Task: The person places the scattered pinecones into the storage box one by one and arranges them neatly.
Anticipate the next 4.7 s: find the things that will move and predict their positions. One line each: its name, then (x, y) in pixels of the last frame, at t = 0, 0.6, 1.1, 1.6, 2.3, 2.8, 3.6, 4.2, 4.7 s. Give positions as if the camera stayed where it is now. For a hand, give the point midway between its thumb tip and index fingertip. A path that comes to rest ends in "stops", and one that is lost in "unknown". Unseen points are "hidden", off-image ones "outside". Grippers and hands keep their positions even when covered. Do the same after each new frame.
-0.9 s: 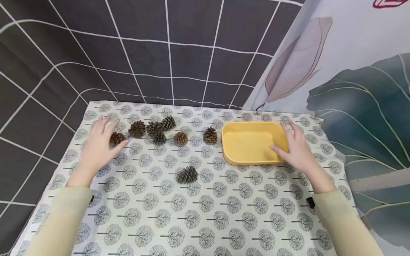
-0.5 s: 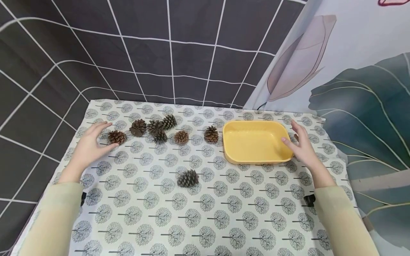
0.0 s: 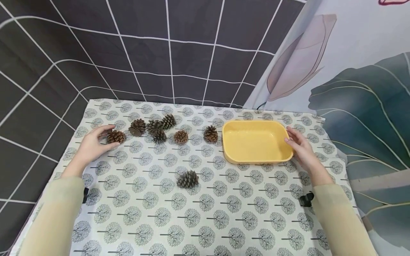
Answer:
small brown pinecone: (116, 137) (115, 137) (118, 135) (135, 128) (178, 125) (209, 126) (234, 146) (233, 150) (233, 150)
left hand: (118, 134) (119, 135) (120, 132) (136, 126) (182, 122) (214, 124) (241, 147) (240, 153) (240, 153)
right hand: (290, 133) (289, 138) (290, 144) stops

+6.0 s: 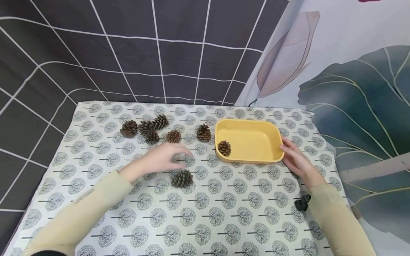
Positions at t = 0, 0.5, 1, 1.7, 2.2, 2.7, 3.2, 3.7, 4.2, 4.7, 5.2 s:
large dark pinecone: (182, 178) (182, 178) (182, 178) (183, 177) (187, 168) (204, 148) (224, 137) (236, 140) (238, 145) (239, 149) (237, 150)
left hand: (191, 161) (178, 174) (180, 179) (181, 177) (185, 166) (202, 147) (223, 134) (238, 138) (244, 144) (245, 149) (244, 150)

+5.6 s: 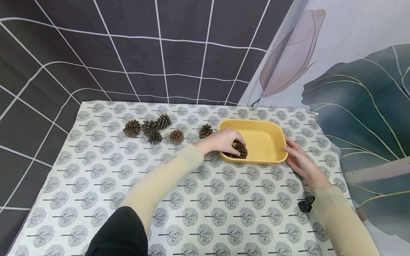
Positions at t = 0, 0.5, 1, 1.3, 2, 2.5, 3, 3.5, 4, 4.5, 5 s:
left hand: (246, 151) (246, 151) (247, 150) (247, 149) (247, 149) (248, 145) (233, 128) (219, 126) (213, 129) (213, 130) (213, 124)

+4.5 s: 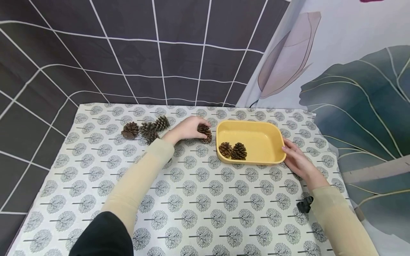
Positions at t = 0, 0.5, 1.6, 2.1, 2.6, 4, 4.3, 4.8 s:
dark brown pinecone: (204, 133) (206, 127) (236, 125) (252, 135) (257, 144) (254, 151) stops
left hand: (211, 131) (211, 125) (243, 122) (260, 133) (265, 143) (262, 152) stops

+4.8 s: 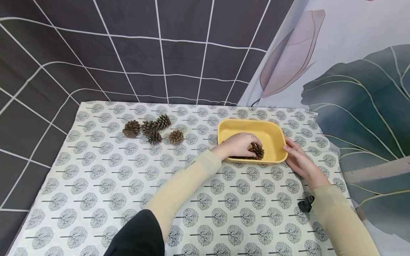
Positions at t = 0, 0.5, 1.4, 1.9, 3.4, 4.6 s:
small round light brown pinecone: (176, 137) (176, 137) hidden hidden (176, 136) (216, 125)
left hand: (262, 153) (261, 147) (220, 131) (195, 132) (178, 136) (218, 123)

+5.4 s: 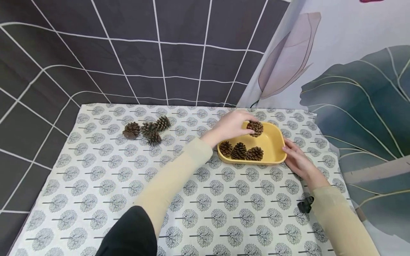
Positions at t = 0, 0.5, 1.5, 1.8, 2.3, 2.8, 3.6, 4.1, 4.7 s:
small round light brown pinecone: (255, 128) (270, 139) (269, 152) stops
left hand: (261, 126) (277, 138) (277, 154) (279, 156) (279, 156) (275, 150) (245, 135) (225, 130) (188, 129)

